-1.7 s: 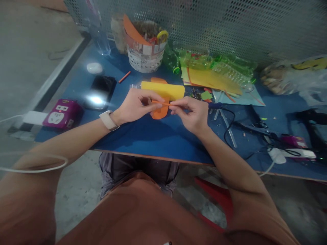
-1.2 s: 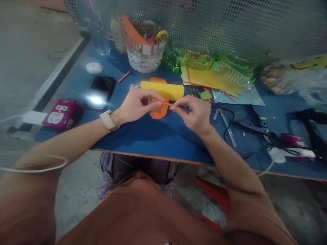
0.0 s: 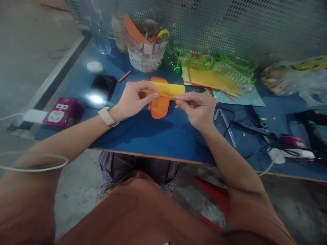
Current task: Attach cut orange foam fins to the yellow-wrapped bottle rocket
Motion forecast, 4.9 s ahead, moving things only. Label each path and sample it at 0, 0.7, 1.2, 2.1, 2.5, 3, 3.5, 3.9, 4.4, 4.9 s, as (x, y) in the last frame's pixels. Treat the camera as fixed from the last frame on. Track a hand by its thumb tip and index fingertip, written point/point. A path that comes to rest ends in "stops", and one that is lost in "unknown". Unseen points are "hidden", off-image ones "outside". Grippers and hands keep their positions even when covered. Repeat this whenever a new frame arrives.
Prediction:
thin orange strip: (165, 96) (165, 97) (164, 97) (164, 104) (163, 104) (161, 119) (154, 130) stops
left hand: (160, 96)/(158, 95) (161, 96)/(157, 95) (161, 97)/(158, 96) (160, 104)/(162, 103) (161, 107)/(163, 106) (160, 121)/(163, 123) (161, 124)/(160, 125) (162, 118)/(160, 120) (162, 117)/(156, 119) (161, 117)/(155, 120)
right hand: (174, 101)/(174, 100) (173, 103)/(179, 104) (172, 105)/(180, 106) (165, 108)/(171, 110) (170, 104)/(175, 106) (165, 113)/(172, 103) (167, 111)/(175, 113) (166, 111)/(170, 113) (162, 118)/(171, 116) (163, 115)/(170, 116)

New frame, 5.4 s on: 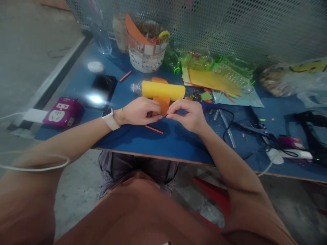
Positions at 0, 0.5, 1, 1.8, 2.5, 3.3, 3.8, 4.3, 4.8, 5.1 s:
yellow bottle rocket with orange fins: (161, 90) (161, 90) (161, 90) (161, 90) (161, 90) (161, 90) (161, 90) (161, 86) (177, 83) (170, 90)
left hand: (162, 118)/(154, 120) (161, 117)/(156, 120) (161, 117)/(158, 119) (161, 117)/(156, 120) (160, 118)/(156, 119) (157, 129)/(156, 131) (160, 119)/(160, 121) (146, 96)/(154, 79) (160, 103)/(165, 92) (159, 98)/(165, 99)
right hand: (164, 117)/(169, 116) (166, 112)/(168, 113) (170, 108)/(171, 111) (197, 84)/(191, 102) (185, 112)/(184, 124) (162, 122)/(162, 125) (170, 110)/(169, 111) (180, 95)/(182, 93) (180, 97)/(188, 84) (174, 103)/(180, 90)

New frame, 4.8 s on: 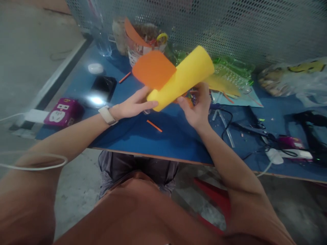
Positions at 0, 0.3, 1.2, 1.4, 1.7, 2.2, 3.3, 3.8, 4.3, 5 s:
yellow bottle rocket with orange fins: (175, 83) (168, 90) (166, 93) (166, 93) (168, 95) (168, 103) (181, 91) (179, 93) (170, 96) (159, 87)
left hand: (158, 103)/(164, 92) (157, 98)/(163, 99) (156, 89)/(153, 105) (156, 89)/(154, 103) (155, 91)/(161, 94) (158, 94)/(160, 93) (159, 95)/(152, 96) (152, 90)/(149, 88) (161, 112)/(165, 103) (156, 92)/(158, 93)
right hand: (178, 98)/(186, 84) (172, 103)/(178, 90) unknown

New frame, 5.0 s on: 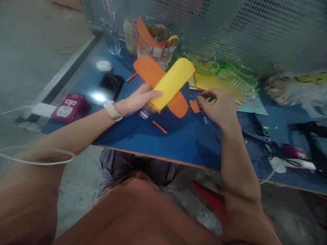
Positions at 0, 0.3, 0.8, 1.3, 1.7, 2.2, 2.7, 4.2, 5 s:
yellow bottle rocket with orange fins: (168, 88) (167, 90) (165, 94) (166, 98) stops
dark blue hot glue gun: (205, 109) (208, 107) (206, 86) (203, 94) (196, 99) (195, 100) (195, 100) (199, 96) (203, 94)
left hand: (164, 94)/(164, 94) (164, 94)/(164, 96) (164, 99)/(168, 85) (166, 103)/(164, 97) (167, 107)/(168, 92) (166, 109)/(170, 88) (166, 110)/(170, 88) (166, 108)/(164, 100) (165, 108)/(165, 98)
right hand: (194, 99)/(197, 99) (206, 110)/(206, 107) (199, 98)/(202, 91) (195, 95)/(188, 107) (183, 100)/(184, 117) (180, 101)/(184, 118) (179, 102)/(187, 118) (184, 97)/(191, 113) (189, 95)/(194, 111)

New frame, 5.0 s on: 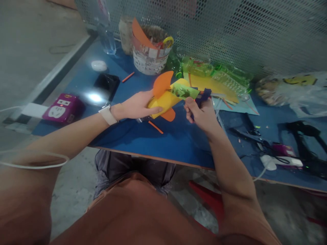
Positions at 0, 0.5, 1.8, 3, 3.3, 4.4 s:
thin orange strip: (155, 127) (155, 127) (155, 127) (154, 128) (154, 131) (168, 92)
dark blue hot glue gun: (198, 95) (200, 94) (212, 83) (203, 108) (203, 108) hidden
left hand: (161, 108)/(161, 98) (162, 109)/(160, 100) (162, 108)/(161, 96) (162, 108)/(158, 98) (162, 108)/(158, 100) (164, 111)/(169, 90)
right hand: (185, 95)/(190, 111) (186, 94)/(190, 110) (202, 95)/(206, 91) (158, 132)/(157, 130) (158, 128)/(157, 129) (175, 90)/(170, 91)

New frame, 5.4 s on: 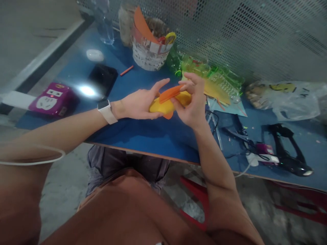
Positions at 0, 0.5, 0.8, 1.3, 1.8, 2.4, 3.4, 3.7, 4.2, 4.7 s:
yellow bottle rocket with orange fins: (167, 104) (167, 100) (169, 92) (166, 101) (166, 102) (165, 100) (166, 112) (165, 112) (158, 88) (164, 80)
thin orange strip: hidden hidden (166, 80) (160, 92) (160, 94) (162, 90) (163, 103) (163, 102) (152, 81) hidden
left hand: (161, 115)/(167, 80) (159, 112)/(168, 87) (167, 98)/(165, 80) (163, 86)/(158, 87) (167, 93)/(159, 94) (165, 91)/(160, 89) (163, 120)/(167, 109) (163, 119)/(166, 108) (158, 98)/(159, 79) (161, 96)/(163, 73)

